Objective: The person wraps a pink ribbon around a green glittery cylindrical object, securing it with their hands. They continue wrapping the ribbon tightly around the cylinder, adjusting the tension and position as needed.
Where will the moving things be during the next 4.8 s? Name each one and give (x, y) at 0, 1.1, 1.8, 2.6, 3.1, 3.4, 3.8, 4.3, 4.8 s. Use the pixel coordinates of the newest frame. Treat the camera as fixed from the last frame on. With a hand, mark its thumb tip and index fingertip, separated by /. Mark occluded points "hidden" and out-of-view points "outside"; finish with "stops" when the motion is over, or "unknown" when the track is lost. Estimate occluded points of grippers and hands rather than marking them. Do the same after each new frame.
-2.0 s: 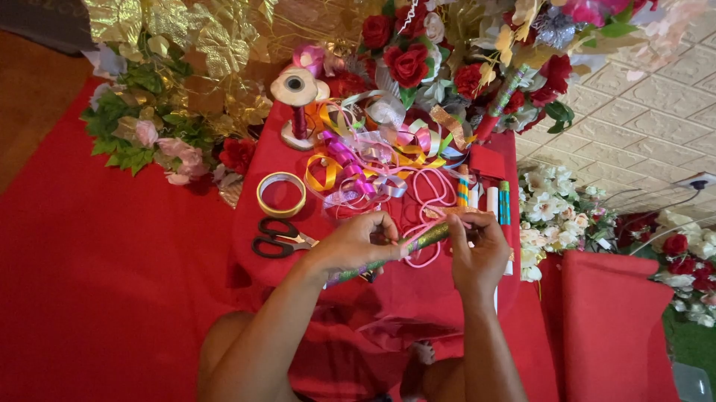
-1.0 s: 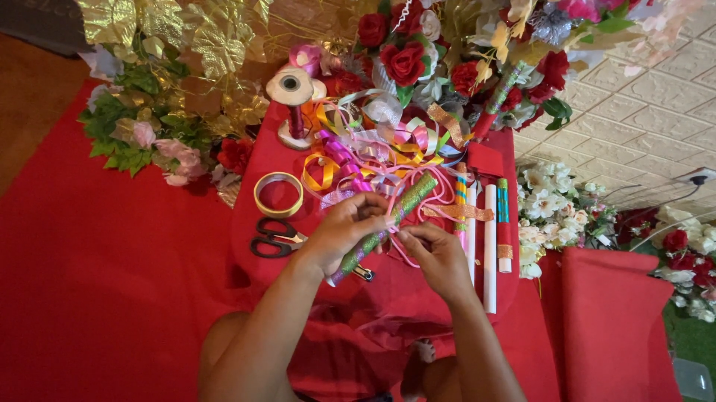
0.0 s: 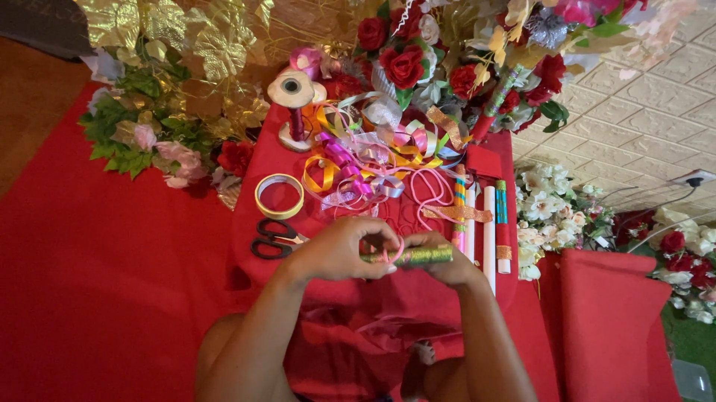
green glittery tube: (389, 258) (385, 269) (381, 260) (380, 246) (379, 248) (376, 248) (377, 247) (375, 256) (366, 228)
pink cord ribbon: (393, 254) (396, 254) (400, 250) (400, 240) (398, 241) (396, 242) (396, 241) (392, 242) (390, 231)
left hand: (390, 275)/(395, 249) (384, 287)/(383, 265) (387, 277)/(388, 254) (384, 266)/(380, 247) (384, 267)/(379, 248) (380, 265)/(378, 248) (377, 265)/(376, 246) (377, 273)/(380, 256) (358, 250)/(365, 231)
right hand: (403, 273)/(398, 252) (390, 247)/(387, 248) (398, 234)/(393, 245) (412, 223)/(410, 232) (412, 222)/(411, 233) (411, 229)/(410, 226) (425, 228)/(426, 213) (405, 243)/(393, 235) (416, 242)/(405, 236)

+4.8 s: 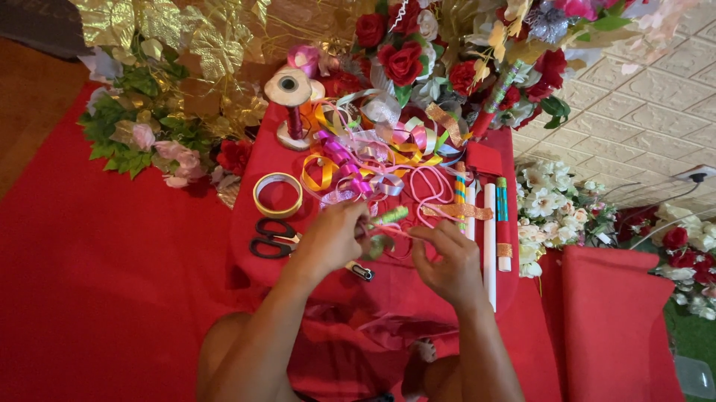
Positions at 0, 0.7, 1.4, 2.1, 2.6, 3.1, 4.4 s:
green glittery tube: (365, 227) (360, 209) (376, 226) (380, 227) (385, 251) (387, 283) (378, 222)
pink cord ribbon: (389, 230) (376, 220) (389, 220) (391, 225) (392, 250) (392, 282) (387, 219)
left hand: (357, 249)/(364, 230) (370, 219)/(360, 198) (382, 211)/(382, 207) (384, 215)/(385, 208) (388, 270)/(391, 238) (384, 305)/(394, 275) (382, 235)/(385, 206)
right hand: (415, 241)/(404, 235) (399, 250)/(393, 242) (407, 245)/(405, 232) (404, 237)/(402, 227) (410, 255)/(408, 252) (393, 263)/(386, 254) (399, 236)/(394, 227)

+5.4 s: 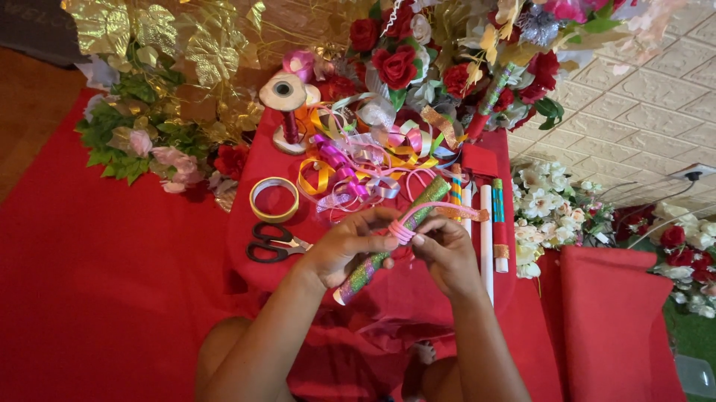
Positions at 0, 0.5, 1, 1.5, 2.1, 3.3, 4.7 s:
left hand: (395, 244)/(399, 218) (391, 247)/(389, 221) (395, 238)/(386, 211) (396, 231)/(399, 222) (394, 229)/(407, 228) (394, 223)/(406, 232) (395, 226)/(409, 245)
right hand: (413, 240)/(419, 233) (411, 246)/(426, 231) (401, 232)/(411, 216) (416, 235)/(427, 215) (416, 233)/(428, 213) (421, 236)/(430, 232) (410, 241)/(417, 230)

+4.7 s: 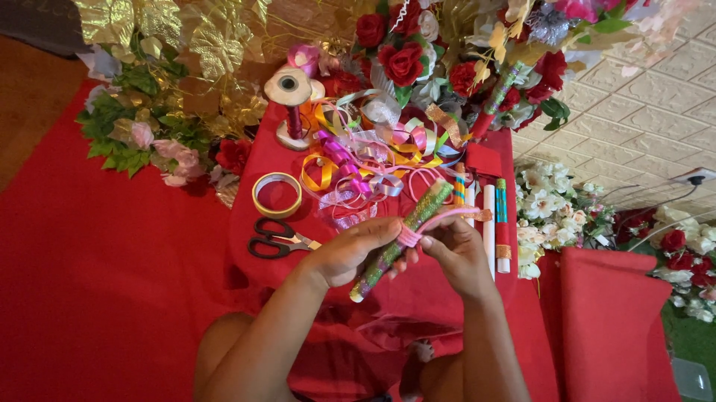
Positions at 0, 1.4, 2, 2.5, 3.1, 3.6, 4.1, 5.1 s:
green glittery tube: (402, 240) (404, 229) (405, 241) (406, 222) (410, 234) (413, 246) (414, 255) (403, 222)
pink cord ribbon: (408, 236) (408, 227) (411, 235) (406, 224) (414, 231) (419, 239) (421, 249) (403, 222)
left hand: (400, 224)/(414, 243) (405, 237)/(412, 232) (404, 234)/(416, 241) (411, 242)/(400, 210) (416, 247)/(413, 220) (416, 246)/(427, 238) (409, 246)/(434, 249) (405, 238)/(399, 207)
right hand: (415, 239)/(422, 229) (417, 233)/(422, 216) (419, 241)/(432, 228) (414, 230)/(426, 209) (428, 237)/(433, 229) (422, 245)/(428, 236) (423, 259)/(434, 249) (411, 227)/(420, 218)

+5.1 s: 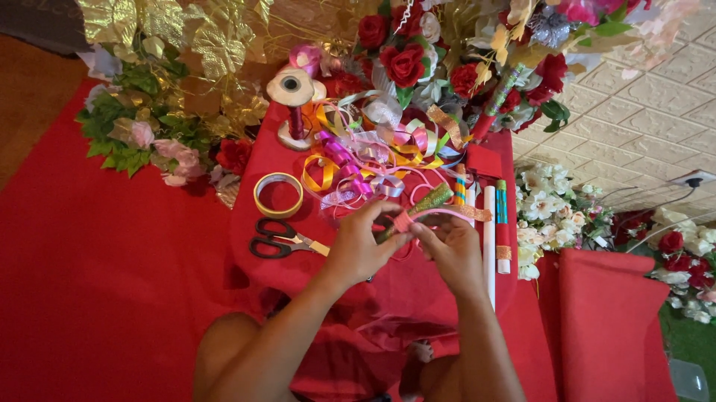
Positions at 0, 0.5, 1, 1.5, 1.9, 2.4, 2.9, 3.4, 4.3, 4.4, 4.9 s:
green glittery tube: (404, 222) (407, 230) (405, 222) (404, 214) (405, 207) (403, 177) (404, 217) (409, 223) (417, 230) (413, 229) (407, 236)
pink cord ribbon: (404, 222) (409, 228) (405, 222) (403, 214) (402, 208) (402, 179) (401, 220) (406, 226) (414, 234) (410, 232) (406, 238)
left hand: (406, 238)/(400, 207) (411, 242)/(407, 217) (415, 253)/(398, 213) (406, 232)/(401, 203) (405, 224)/(403, 194) (421, 184)/(397, 167) (409, 232)/(391, 209) (416, 238)/(396, 211) (422, 243)/(419, 221) (420, 240)/(417, 212) (411, 237)/(415, 226)
right hand: (411, 227)/(420, 218) (425, 238)/(430, 220) (418, 228)/(428, 209) (416, 221)/(430, 209) (413, 213)/(429, 204) (415, 180)/(428, 164) (413, 234)/(422, 210) (425, 240)/(428, 211) (424, 239)/(428, 217) (422, 239)/(426, 219) (414, 246)/(421, 229)

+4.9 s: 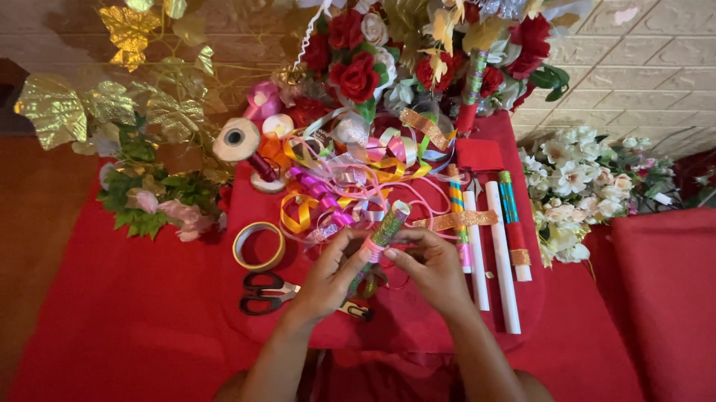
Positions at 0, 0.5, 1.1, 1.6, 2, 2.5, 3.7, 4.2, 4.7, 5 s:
green glittery tube: (373, 248) (380, 266) (385, 263) (383, 271) (384, 284) (383, 292) (386, 284) (390, 255) (384, 262) (386, 275)
pink cord ribbon: (371, 250) (383, 260) (387, 259) (387, 261) (390, 270) (390, 279) (392, 275) (391, 255) (387, 255) (390, 265)
left hand: (370, 251)/(378, 236) (372, 256)/(384, 252) (378, 258)/(385, 256) (391, 274)/(393, 258) (382, 274)/(405, 270) (380, 275)/(410, 281) (383, 277)/(400, 279) (398, 279)/(380, 242) (392, 272)/(388, 246) (392, 280)/(401, 264)
right hand: (385, 256)/(391, 236) (397, 260)/(399, 254) (396, 257)/(402, 249) (397, 263)/(399, 254) (408, 267)/(405, 264) (405, 274)/(404, 247) (402, 275)/(405, 258) (396, 257)/(407, 233) (407, 259)/(411, 242) (412, 260)/(415, 247)

